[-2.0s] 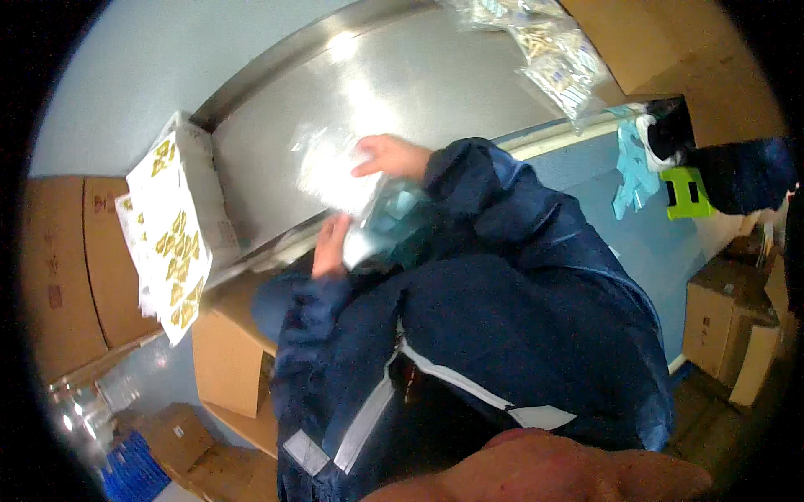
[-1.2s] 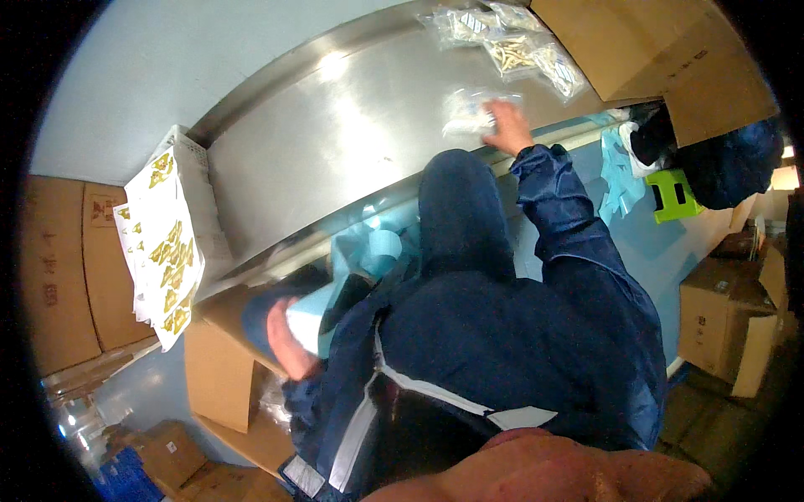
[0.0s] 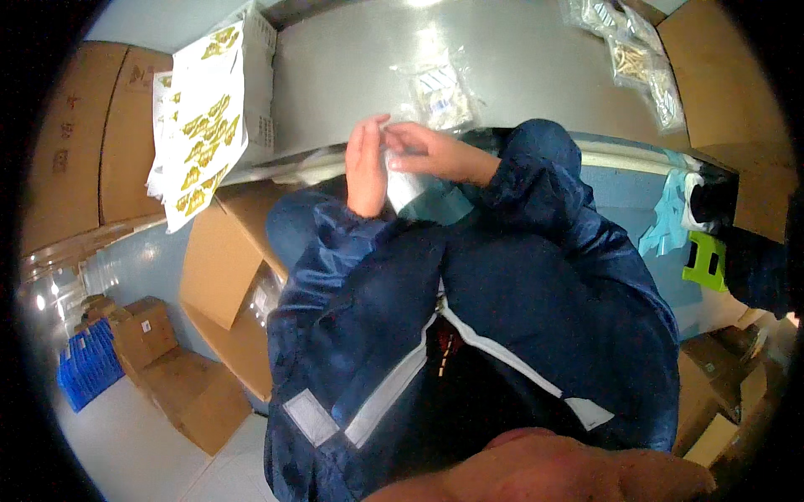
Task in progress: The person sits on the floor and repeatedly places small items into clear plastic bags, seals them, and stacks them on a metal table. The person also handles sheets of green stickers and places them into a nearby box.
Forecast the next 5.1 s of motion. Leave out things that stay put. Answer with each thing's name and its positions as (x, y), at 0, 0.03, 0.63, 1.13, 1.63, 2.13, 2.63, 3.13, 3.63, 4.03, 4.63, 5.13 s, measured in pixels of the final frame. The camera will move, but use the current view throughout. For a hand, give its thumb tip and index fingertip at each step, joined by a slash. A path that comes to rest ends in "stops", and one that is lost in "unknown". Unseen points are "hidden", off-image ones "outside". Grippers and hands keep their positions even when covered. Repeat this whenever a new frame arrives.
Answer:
clear bag of dried fish: (438, 92) (438, 92) (438, 92) (438, 92) (438, 92) (453, 88) (413, 127) (203, 299) hidden hidden hidden hidden
clear bag of dried fish: (663, 95) (663, 95) (663, 95) (663, 95) (663, 95) (663, 95) (663, 95) (669, 81) (510, 56) (387, 90) stops
clear bag of dried fish: (631, 60) (631, 60) (631, 60) (631, 60) (631, 60) (631, 60) (631, 60) (631, 60) (477, 16) (352, 27) stops
clear bag of dried fish: (595, 15) (595, 15) (595, 15) (595, 15) (595, 15) (595, 15) (595, 15) (595, 15) (564, 5) (544, 27) (457, 26) (472, 65)
clear bag of dried fish: (641, 26) (641, 26) (641, 26) (641, 26) (641, 26) (641, 26) (641, 26) (641, 26) (641, 26) (622, 24) (530, 3) (530, 3)
blue backing strip of white labels: (408, 188) (406, 191) (424, 181) (400, 207) (422, 166) (433, 169) (406, 201) (323, 276) (365, 228) (396, 201) (431, 168) (440, 160)
white printed label: hidden hidden (415, 159) (489, 107) (437, 108) (442, 109) hidden hidden hidden hidden hidden hidden
left hand: (372, 127)/(385, 118) (369, 125)/(385, 115) (395, 119)/(408, 119) (402, 154)/(419, 163) (416, 109)/(420, 119) (422, 109)/(398, 112) (387, 170)/(398, 162) (242, 334)/(242, 329) (312, 223)/(315, 222) (374, 185)/(377, 186) (417, 136)/(418, 136) (404, 117)/(413, 117)
right hand: (399, 156)/(394, 129) (397, 165)/(389, 138) (411, 129)/(416, 118) (469, 108)/(482, 102) (452, 102)/(458, 106) (456, 107)/(475, 94) (429, 123)/(414, 109) (653, 72)/(670, 76) (587, 21)/(601, 11) (587, 23)/(604, 16) (483, 23)/(495, 9) (494, 76)/(494, 76)

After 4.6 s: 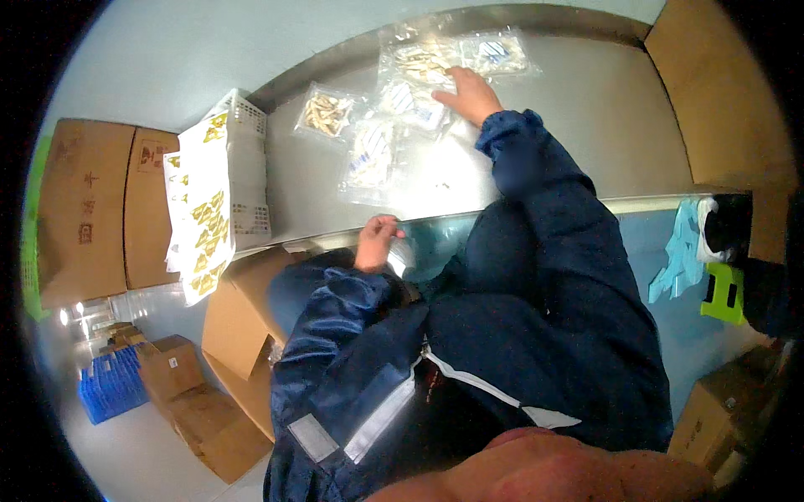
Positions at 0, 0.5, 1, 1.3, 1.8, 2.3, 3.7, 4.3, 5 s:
clear bag of dried fish: (371, 158) (371, 158) (371, 158) (371, 158) (377, 197) (402, 163) (391, 178) (364, 189) (364, 189)
clear bag of dried fish: (415, 104) (433, 146) (433, 174) (443, 170) stops
blue backing strip of white labels: (408, 251) (418, 241) (421, 263) (413, 268) (399, 292) (388, 304) (404, 290) (390, 295) (384, 298)
left hand: (393, 221)/(396, 219) (379, 202)/(391, 200) (389, 231)/(398, 227) (383, 239)/(395, 238) (373, 256)/(385, 251) (353, 269)/(370, 265) (381, 255)/(390, 253) (359, 259)/(369, 258) (359, 268)/(366, 261)
right hand: (442, 94)/(455, 74) (457, 154)/(459, 153) (473, 194)/(476, 192) (496, 178)/(507, 168) (390, 239)/(368, 218) (386, 160)/(400, 148) (399, 220)/(399, 207) (382, 272)/(380, 260) (378, 265)/(383, 258)

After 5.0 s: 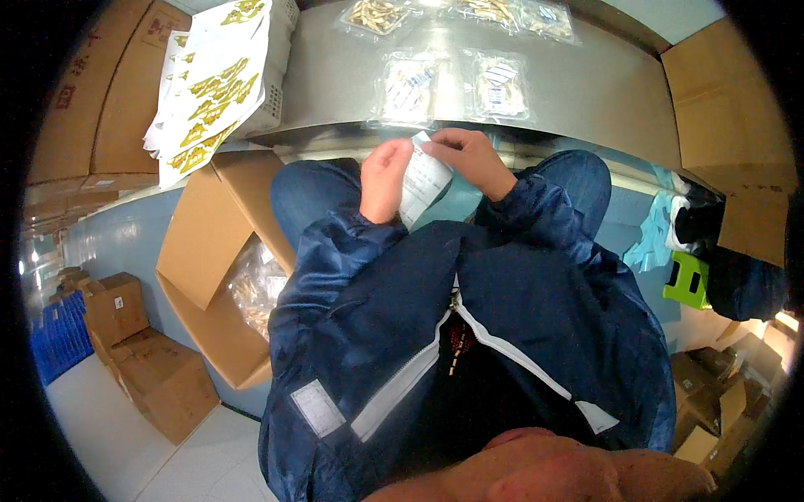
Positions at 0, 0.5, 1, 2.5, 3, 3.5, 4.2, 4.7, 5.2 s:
clear bag of dried fish: (499, 87) (499, 87) (499, 87) (499, 87) (499, 87) (499, 87) (499, 87) (500, 86) (298, 185)
blue backing strip of white labels: (427, 186) (395, 178) (401, 147) (368, 202) (409, 179) (429, 161) (480, 141) (475, 143) (390, 207)
white printed label: (427, 169) (405, 140) (410, 96) hidden hidden hidden hidden hidden hidden
white printed label: hidden hidden hidden hidden (436, 105) (522, 107) (507, 90) (502, 96) hidden
left hand: (408, 148)/(414, 144) (389, 125)/(400, 138) (394, 95)/(387, 96) (318, 156)/(327, 144) (397, 145)/(401, 148) (424, 130)/(431, 117) (495, 85)/(488, 97) (488, 96)/(457, 91) (335, 205)/(340, 208)
right hand: (433, 146)/(434, 145) (412, 141)/(421, 121) (421, 97)/(426, 102) (374, 156)/(361, 129) (422, 129)/(421, 99) (518, 97)/(523, 100) (517, 92)/(520, 105) (514, 96)/(537, 90) (382, 79)/(368, 72)

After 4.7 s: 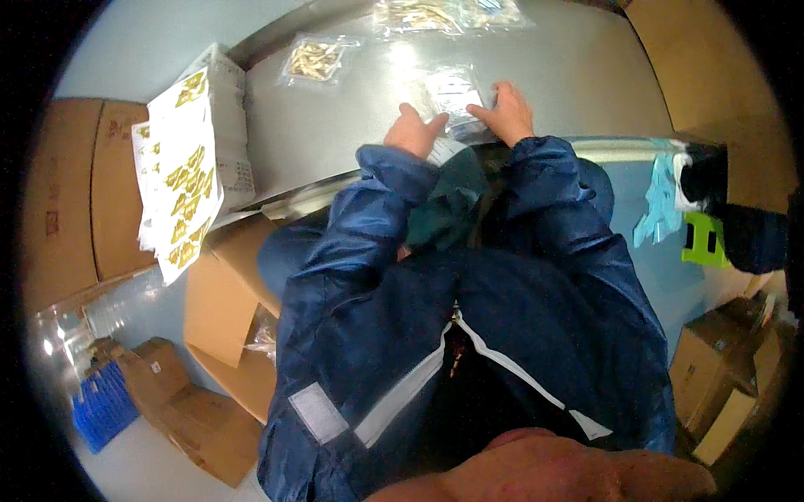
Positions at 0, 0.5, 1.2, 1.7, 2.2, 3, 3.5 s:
clear bag of dried fish: (315, 60) (315, 60) (315, 66) (427, 110) (418, 109) stops
clear bag of dried fish: (455, 100) (286, 253) (275, 346) (275, 346) hidden hidden hidden
blue backing strip of white labels: (443, 169) (369, 265) (338, 271) (364, 275) (410, 224) (386, 237) (403, 202)
white printed label: hidden hidden hidden hidden (411, 207) (477, 143) (417, 136)
left hand: (444, 117)/(413, 118) (317, 277)/(324, 275) (300, 283)/(309, 279) (328, 250)/(336, 246) (378, 194)/(381, 185) (375, 203)/(378, 191) (394, 135)/(398, 142)
right hand: (472, 108)/(496, 92) (319, 151)/(307, 143) (339, 56)/(339, 51) (418, 65)/(420, 64) (405, 206)/(386, 162) (473, 139)/(484, 141) (435, 127)/(440, 132)

